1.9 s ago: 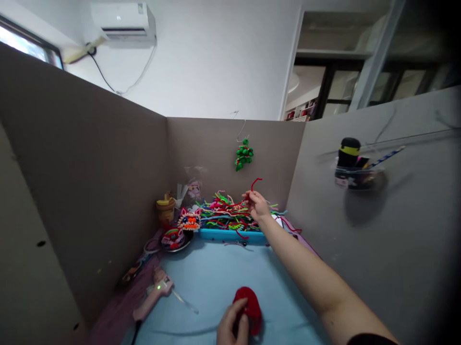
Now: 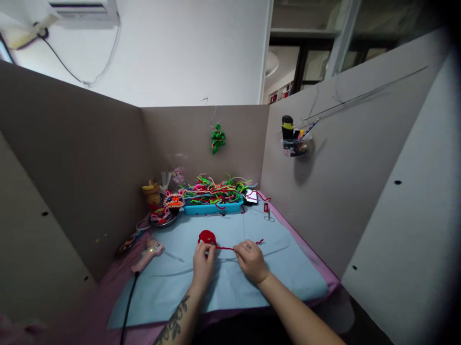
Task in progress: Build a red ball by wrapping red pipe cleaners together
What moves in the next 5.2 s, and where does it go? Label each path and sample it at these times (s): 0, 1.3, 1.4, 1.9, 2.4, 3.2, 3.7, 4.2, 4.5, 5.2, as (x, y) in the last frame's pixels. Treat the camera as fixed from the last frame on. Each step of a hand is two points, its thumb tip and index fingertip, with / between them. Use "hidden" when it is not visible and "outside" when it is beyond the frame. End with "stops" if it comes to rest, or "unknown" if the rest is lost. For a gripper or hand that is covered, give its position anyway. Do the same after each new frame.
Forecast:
red woven pipe cleaner ball: (207, 238) (217, 242) (218, 243) (219, 244) (218, 245) (217, 244) stops
red pipe cleaner: (230, 248) (256, 246) (257, 246) (256, 246) (255, 246) (254, 245) (253, 245) (251, 244) (251, 245) (246, 244)
left hand: (213, 245)/(215, 252) (217, 251)/(212, 243) (217, 252)/(213, 243) (218, 252)/(216, 245) (218, 251)/(216, 245) (217, 247)/(215, 244) (218, 248)/(214, 242) stops
right hand: (236, 251)/(233, 252) (230, 246)/(225, 249) (230, 247)/(225, 249) (229, 249)/(224, 251) (228, 249)/(225, 252) (226, 250)/(222, 254) (226, 251)/(222, 255) stops

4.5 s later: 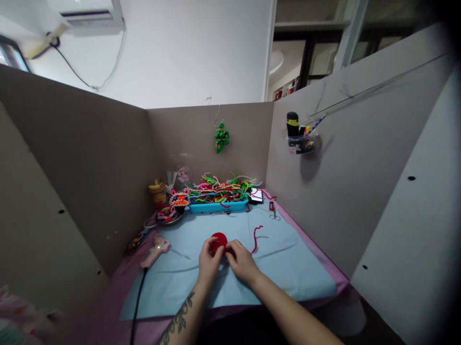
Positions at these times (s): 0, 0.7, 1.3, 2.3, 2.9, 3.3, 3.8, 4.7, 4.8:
left hand: (221, 247)/(218, 239) (221, 245)/(217, 238) (222, 247)/(217, 238) (225, 251)/(219, 234) (225, 249)/(217, 235) (223, 249)/(221, 240) (228, 252)/(229, 248) stops
right hand: (229, 252)/(225, 252) (230, 252)/(224, 253) (229, 254)/(224, 254) (232, 248)/(229, 251) (233, 244)/(230, 247) (232, 245)/(229, 248) (236, 243)/(232, 245) stops

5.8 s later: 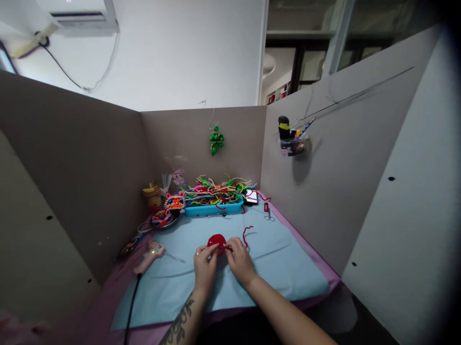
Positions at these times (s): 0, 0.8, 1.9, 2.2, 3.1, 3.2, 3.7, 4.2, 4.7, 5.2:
red woven pipe cleaner ball: (217, 241) (213, 240) (212, 239) (214, 241) (222, 250) (223, 250) (222, 250) (222, 248) (221, 248) (214, 242)
red pipe cleaner: (245, 241) (237, 241) (235, 241) (234, 241) (236, 265) (237, 267) (235, 273) (233, 274) (230, 269) (230, 251)
left hand: (216, 250)/(220, 245) (213, 248)/(212, 243) (209, 243)/(209, 240) (212, 245)/(212, 242) (218, 250)/(219, 248) (217, 249)/(219, 248) (218, 249)/(220, 246) (218, 249)/(219, 245) (219, 250)/(218, 251) (213, 246)/(212, 251)
right hand: (229, 249)/(223, 249) (244, 244)/(239, 233) (232, 241)/(232, 243) (237, 241)/(234, 243) (234, 247)/(230, 251) (233, 246)/(230, 250) (230, 247)/(229, 250) (228, 250)/(226, 252) (229, 249)/(228, 250) (234, 248)/(228, 239)

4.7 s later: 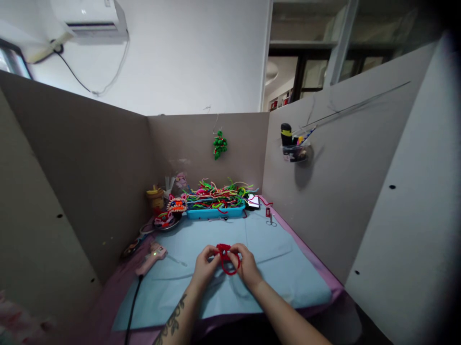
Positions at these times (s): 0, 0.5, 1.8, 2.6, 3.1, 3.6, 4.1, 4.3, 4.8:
red woven pipe cleaner ball: (223, 252) (217, 246) (220, 245) (224, 247) (221, 244) (224, 247) (224, 249) (221, 248) (225, 249)
red pipe cleaner: (232, 273) (233, 255) (210, 244) (211, 238) (212, 236) (218, 256) (225, 238) (227, 239) (235, 268)
right hand: (231, 253)/(230, 253) (236, 252)/(231, 243) (236, 254)/(232, 245) (232, 249)/(232, 251) (235, 250)/(233, 241) (234, 249)/(233, 251) (229, 252)/(227, 251) (232, 252)/(230, 247) (234, 248)/(233, 252)

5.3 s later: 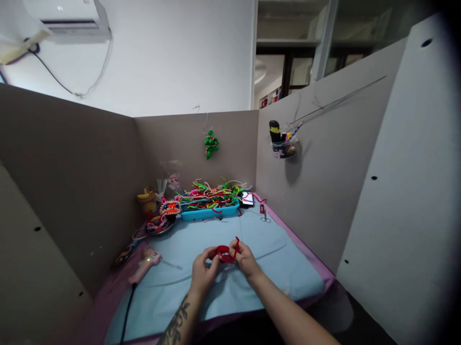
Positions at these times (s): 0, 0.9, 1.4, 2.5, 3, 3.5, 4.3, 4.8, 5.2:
red pipe cleaner: (236, 249) (236, 237) (239, 241) (239, 244) (244, 248) (247, 242) (254, 267) (240, 281) (239, 281)
left hand: (218, 256)/(219, 250) (221, 258)/(221, 247) (219, 257)/(220, 247) (221, 260)/(223, 248) (219, 259)/(221, 248) (217, 255)/(216, 243) (221, 258)/(221, 246) (215, 251)/(209, 241) (215, 251)/(207, 238)
right hand: (228, 250)/(231, 252) (231, 246)/(229, 248) (229, 250)/(225, 249) (228, 254)/(224, 253) (224, 256)/(223, 259) (235, 242)/(235, 240) (229, 248)/(226, 250) (229, 253)/(221, 253) (226, 256)/(222, 252)

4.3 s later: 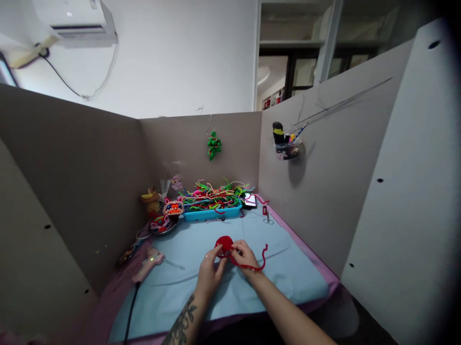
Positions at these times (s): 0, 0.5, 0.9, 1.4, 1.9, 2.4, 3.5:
red woven pipe cleaner ball: (224, 245) (219, 249) (217, 250) (218, 252) (215, 253) (218, 256) (213, 248)
red pipe cleaner: (256, 268) (243, 282) (242, 283) (245, 279) (245, 279) (247, 275) (235, 247)
left hand: (223, 259)/(223, 247) (218, 252)/(212, 241) (217, 251)/(210, 239) (220, 254)/(214, 240) (216, 250)/(210, 239) (217, 251)/(211, 242) (213, 248)/(206, 238)
right hand: (231, 249)/(228, 250) (231, 254)/(224, 254) (228, 256)/(224, 253) (229, 255)/(227, 256) (230, 256)/(224, 253) (229, 255)/(223, 256) (223, 258)/(221, 261)

